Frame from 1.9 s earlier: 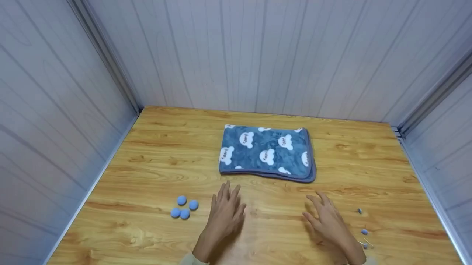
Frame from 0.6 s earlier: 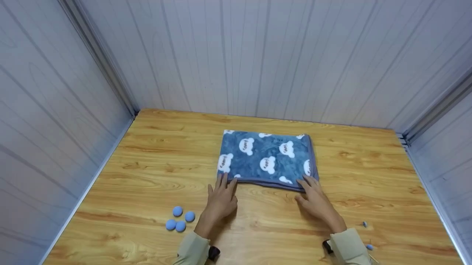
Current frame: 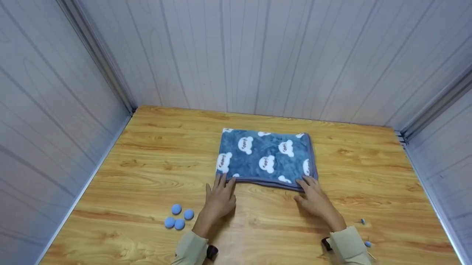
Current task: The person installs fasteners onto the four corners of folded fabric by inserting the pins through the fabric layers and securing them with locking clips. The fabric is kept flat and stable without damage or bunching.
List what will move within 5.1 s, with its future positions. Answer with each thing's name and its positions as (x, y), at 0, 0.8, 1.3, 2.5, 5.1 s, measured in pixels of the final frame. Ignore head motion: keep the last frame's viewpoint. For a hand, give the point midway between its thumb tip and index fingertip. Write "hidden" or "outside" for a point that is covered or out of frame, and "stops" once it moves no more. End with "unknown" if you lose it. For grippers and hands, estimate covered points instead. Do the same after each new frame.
blue bear-print folded fabric: (266, 159) (267, 170) (268, 177) stops
left hand: (232, 184) (233, 197) (232, 206) (232, 206) (304, 198)
right hand: (293, 187) (296, 200) (297, 207) (297, 205) unknown

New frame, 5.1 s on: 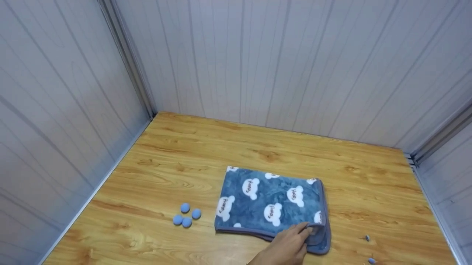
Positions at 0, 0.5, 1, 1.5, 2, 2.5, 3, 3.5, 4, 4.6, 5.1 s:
blue-headed fastener pin: hidden hidden hidden (328, 238) (318, 229) (314, 224) (312, 222) hidden hidden hidden hidden
left hand: (309, 237) (307, 236) (306, 231) (306, 227) (307, 225) (305, 224) (306, 224) (307, 228) (276, 225) (207, 206) (199, 212)

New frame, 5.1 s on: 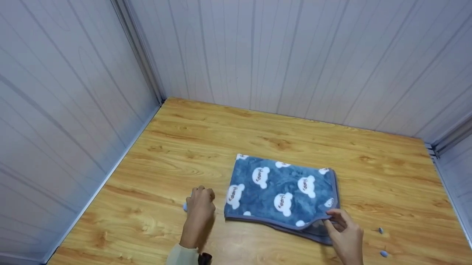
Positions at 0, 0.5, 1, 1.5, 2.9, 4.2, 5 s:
round blue locking clip: hidden (214, 191) (230, 187) (241, 187) (279, 196) (300, 201) (304, 204)
left hand: (209, 200) (215, 189) (233, 186) (243, 185) (286, 194) (306, 200) (309, 203)

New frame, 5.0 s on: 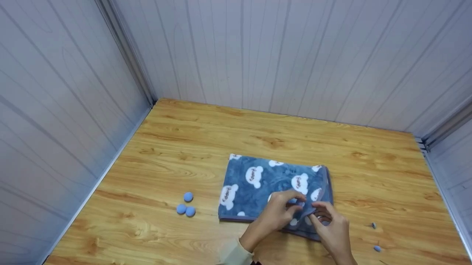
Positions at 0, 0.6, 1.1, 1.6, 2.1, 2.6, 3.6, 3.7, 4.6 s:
round blue locking clip: (296, 202) (301, 208) (303, 207) (270, 176) hidden hidden hidden hidden hidden
left hand: (302, 202) (306, 206) (306, 206) (275, 173) (252, 171) (270, 184) (314, 230) (316, 232) (316, 239)
right hand: (308, 208) (308, 209) (310, 206) (310, 212) (310, 217) (314, 219) (336, 215) (344, 215) (366, 221)

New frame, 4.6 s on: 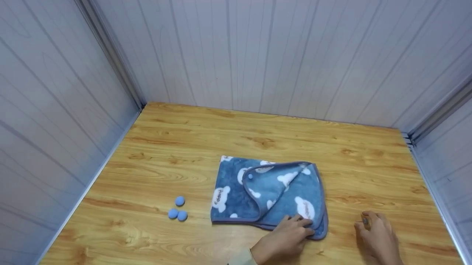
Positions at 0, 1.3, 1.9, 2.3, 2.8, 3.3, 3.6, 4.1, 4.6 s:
blue-headed fastener pin: (365, 220) (358, 229) (357, 232) (357, 232) (357, 233) (353, 229) (346, 222) (337, 218) (326, 212)
left hand: (309, 237) (311, 227) (311, 226) (310, 222) (307, 210) (307, 209) (306, 207) (306, 204) (306, 202)
right hand: (357, 217) (357, 227) (356, 230) (356, 232) (354, 233) (350, 228) (345, 222) (335, 217) (325, 212)

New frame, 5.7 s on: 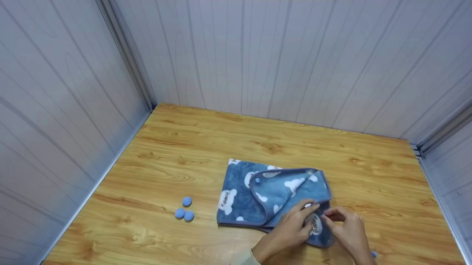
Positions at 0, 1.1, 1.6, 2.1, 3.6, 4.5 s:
left hand: (314, 211) (317, 216) (307, 218) (268, 208) (195, 211) (195, 212)

